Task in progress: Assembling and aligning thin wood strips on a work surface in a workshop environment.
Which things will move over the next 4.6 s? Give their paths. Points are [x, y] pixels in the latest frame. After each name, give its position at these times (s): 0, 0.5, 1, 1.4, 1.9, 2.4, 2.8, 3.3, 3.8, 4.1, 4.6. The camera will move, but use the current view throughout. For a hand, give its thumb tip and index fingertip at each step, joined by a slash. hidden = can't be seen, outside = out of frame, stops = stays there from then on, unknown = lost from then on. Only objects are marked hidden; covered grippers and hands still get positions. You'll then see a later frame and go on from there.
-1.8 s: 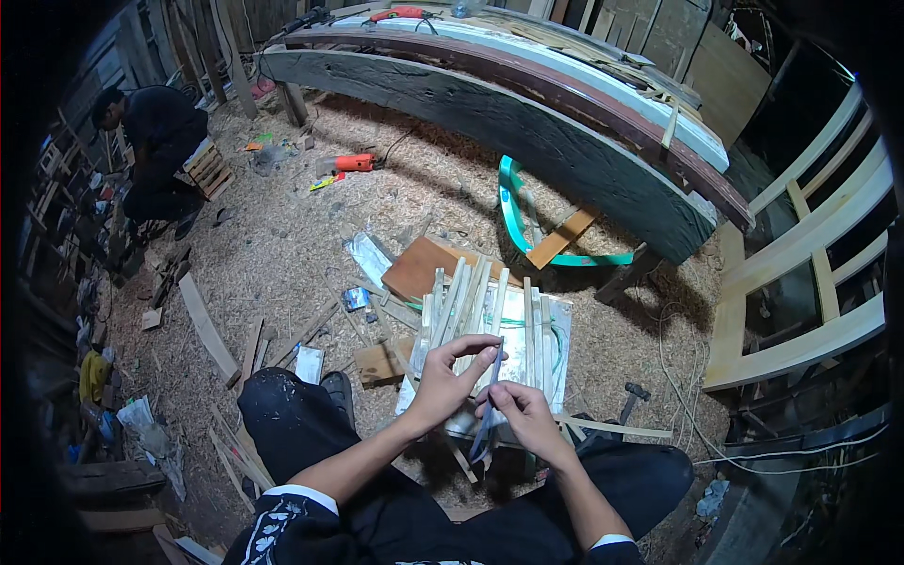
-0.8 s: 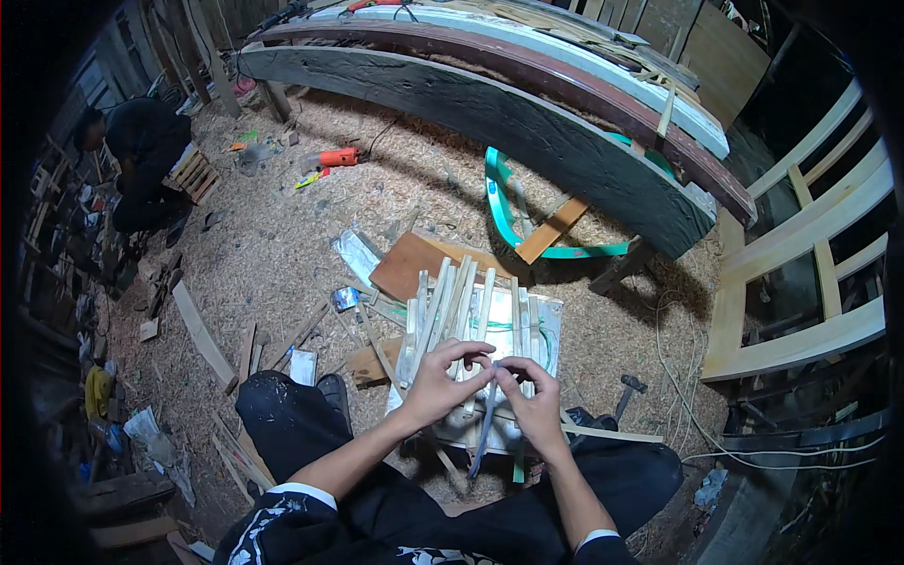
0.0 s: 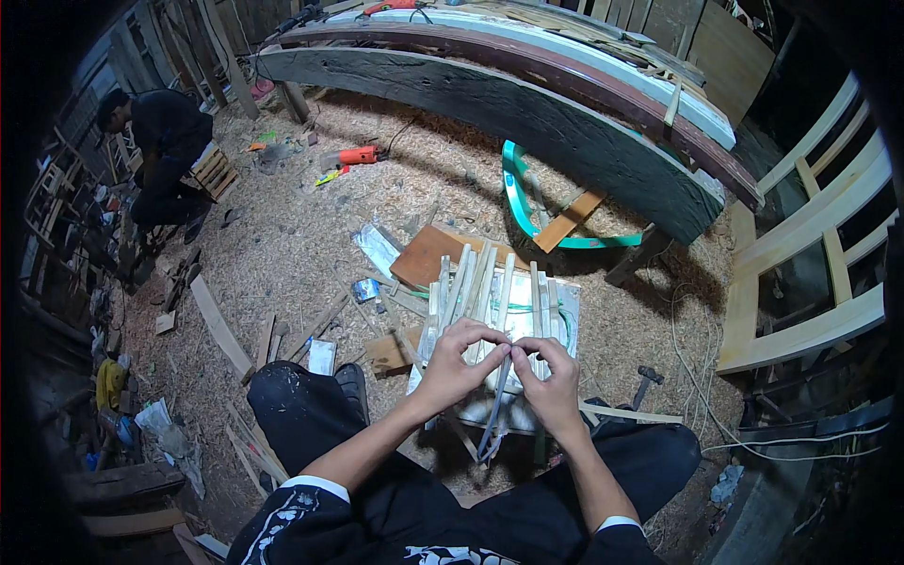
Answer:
purple-gray plastic tying strip: [497, 400] [509, 401] [506, 387] [504, 385] [507, 392] [500, 377] [511, 375] [515, 383] [511, 366] [502, 344] [510, 364]
left hand: [505, 352]/[505, 342] [502, 342]/[504, 341] [482, 330]/[484, 328] [498, 348]/[499, 335] [493, 383]/[509, 360] [483, 363]/[493, 349] [471, 354]/[477, 333] [495, 393]/[517, 373] [494, 387]/[509, 372] [483, 350]/[488, 338] [487, 354]/[495, 341]
right hand: [515, 353]/[519, 347] [533, 344]/[533, 346] [570, 333]/[560, 333] [531, 370]/[535, 352] [527, 378]/[528, 366] [539, 370]/[538, 360] [547, 368]/[548, 359] [544, 360]/[547, 353] [523, 387]/[510, 362] [551, 365]/[545, 358] [530, 375]/[528, 348]

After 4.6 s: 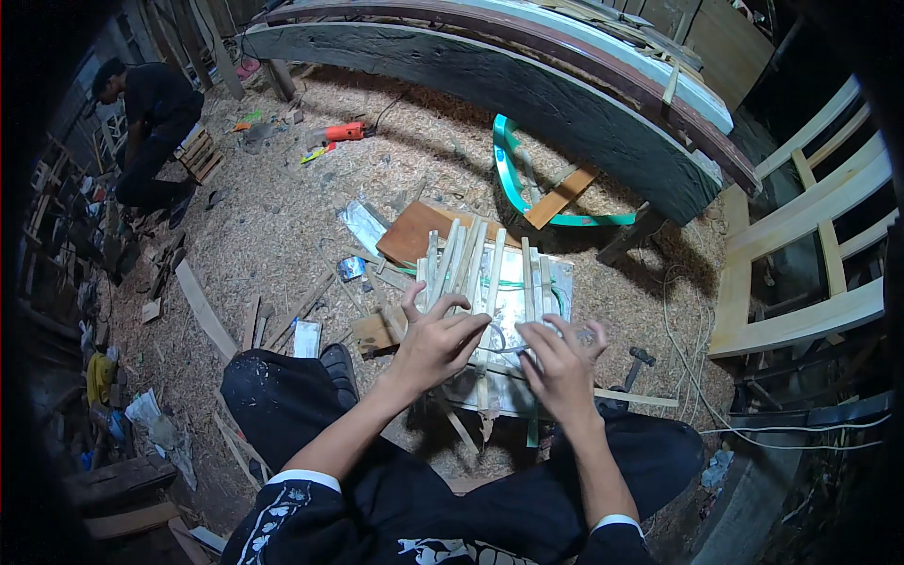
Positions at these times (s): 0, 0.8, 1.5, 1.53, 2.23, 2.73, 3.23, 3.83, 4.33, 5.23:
purple-gray plastic tying strip: [503, 343] [508, 341] [481, 308] [476, 300] [478, 373] [491, 377] [493, 336] [415, 239] [481, 273] [466, 261]
thin purple-gray plastic strand: hidden hidden hidden hidden hidden hidden hidden [574, 360] [562, 311] [517, 295]
left hand: [479, 333]/[487, 319] [493, 358]/[508, 336] [454, 304]/[453, 298] [446, 297]/[445, 291] [475, 315]/[476, 305] [494, 358]/[512, 330] [476, 341]/[485, 326] [381, 270]/[380, 265] [439, 291]/[440, 285] [436, 280]/[434, 272]
right hand: [524, 355]/[522, 327] [522, 355]/[516, 341] [559, 337]/[559, 326] [567, 333]/[567, 322] [493, 370]/[486, 341] [516, 352]/[512, 338] [526, 355]/[515, 344] [586, 331]/[588, 323] [590, 315]/[591, 303] [498, 324]/[503, 301]

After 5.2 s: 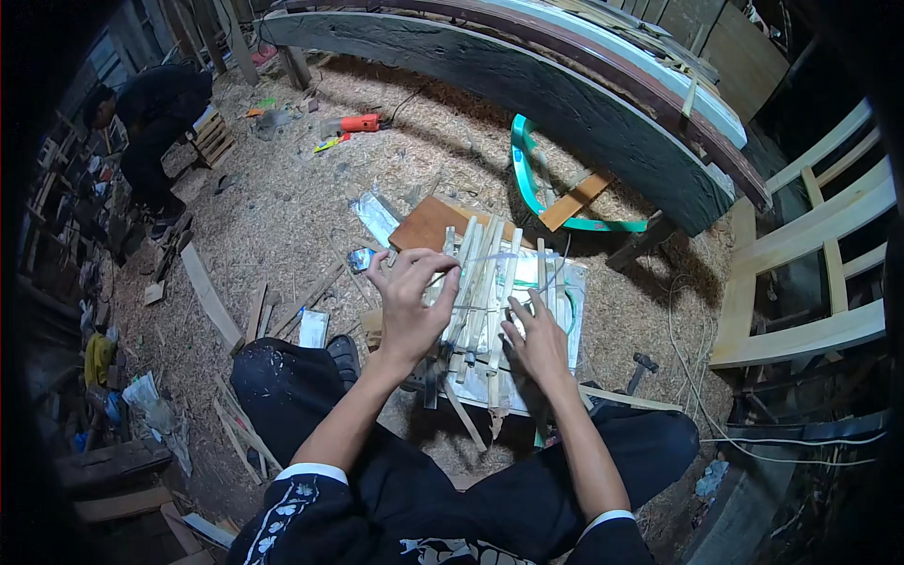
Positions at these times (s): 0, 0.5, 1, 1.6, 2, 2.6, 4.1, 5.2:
purple-gray plastic tying strip: [487, 258] [509, 312] [517, 328] [518, 333] [518, 344] [511, 338] [536, 320] [519, 347]
left hand: [456, 276]/[455, 267] [481, 317]/[483, 310] [502, 340]/[510, 322] [500, 335]/[505, 321] [508, 354]/[514, 341] [504, 348]/[509, 335] [499, 336]/[500, 328] [495, 349]/[498, 339]
right hand: [510, 323]/[516, 300] [550, 325]/[557, 302] [531, 340]/[535, 342] [533, 340]/[537, 343] [523, 344]/[526, 349] [519, 348]/[522, 336] [574, 326]/[577, 316] [550, 338]/[555, 325]

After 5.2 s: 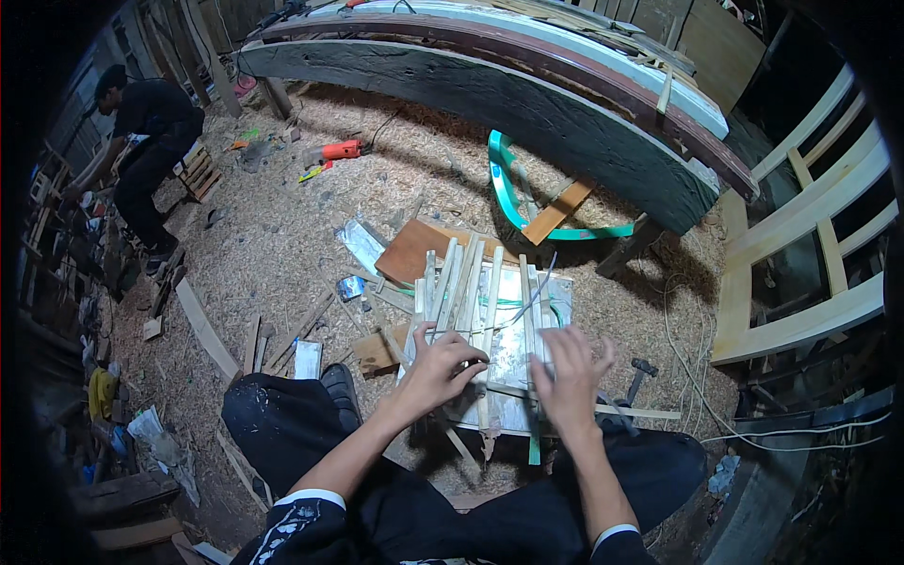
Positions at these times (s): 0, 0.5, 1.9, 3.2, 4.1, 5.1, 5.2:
purple-gray plastic tying strip: [506, 367] [508, 357] [494, 379] stops
left hand: [481, 371]/[483, 361] [473, 367]/[475, 361] [463, 391]/[467, 372] [464, 388]/[467, 371] [465, 398]/[469, 376] [460, 392]/[453, 377] [454, 387]/[448, 373]
right hand: [536, 356]/[540, 343] [538, 358]/[539, 358] [516, 373]/[519, 374] [496, 378]/[496, 374] [498, 377]/[495, 362] [506, 374]/[507, 361] [515, 373]/[516, 363]

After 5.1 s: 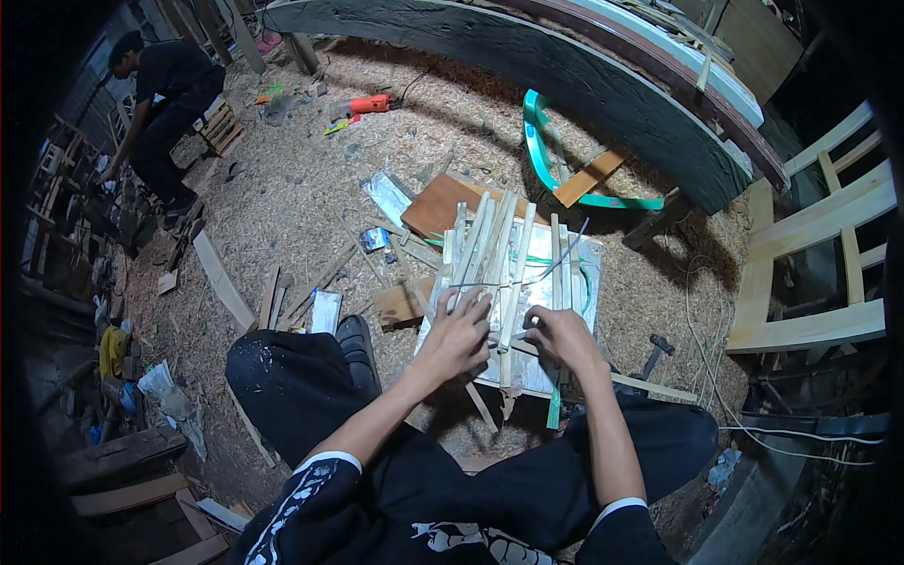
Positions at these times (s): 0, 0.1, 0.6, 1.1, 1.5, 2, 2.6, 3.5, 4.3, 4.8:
purple-gray plastic tying strip: [511, 336] [513, 337] [524, 337] [526, 330] [517, 304] [520, 296] [520, 300] [514, 320] [511, 314] [509, 335]
left hand: [483, 349]/[477, 333] [477, 342]/[471, 328] [465, 306]/[460, 296] [491, 295]/[487, 290] [506, 288]/[506, 285] [513, 295]/[511, 268] [518, 301]/[521, 277] [507, 288]/[519, 290] [509, 297]/[507, 281] [437, 298]/[438, 276]
right hand: [530, 333]/[532, 320] [540, 333]/[541, 323] [582, 334]/[585, 329] [556, 311]/[563, 318] [525, 304]/[528, 301] [531, 299]/[532, 289] [511, 317]/[506, 304] [537, 334]/[527, 318] [524, 330]/[520, 318] [572, 344]/[577, 344]

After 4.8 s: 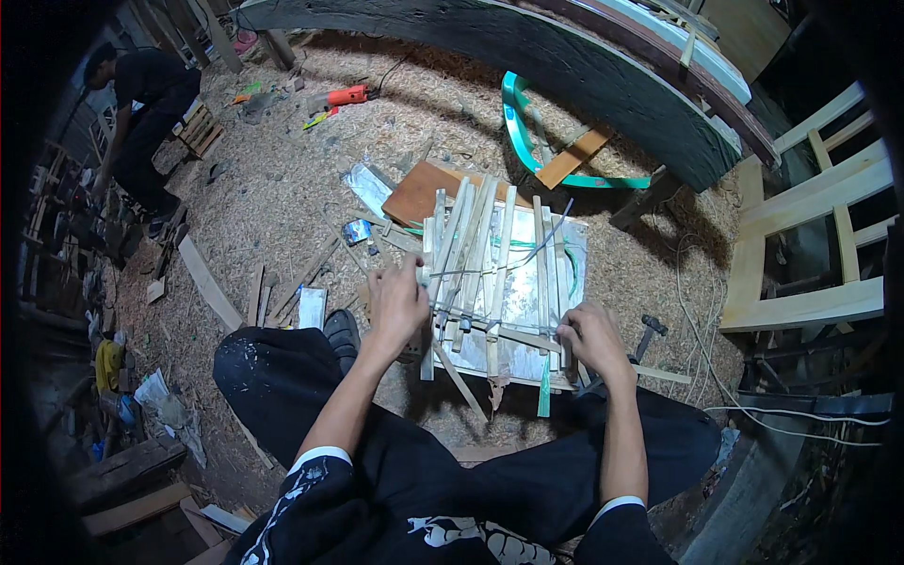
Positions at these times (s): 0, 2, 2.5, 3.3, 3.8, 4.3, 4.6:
left hand: [419, 289]/[418, 266] [469, 321]/[468, 313] [472, 323]/[469, 316] [465, 325]/[459, 322] [468, 323]/[459, 319] [471, 324]/[459, 326] [472, 327]/[460, 328]
right hand: [560, 330]/[565, 329] [504, 337]/[507, 330] [499, 334]/[502, 327] [505, 336]/[513, 333] [509, 338]/[517, 335] stops

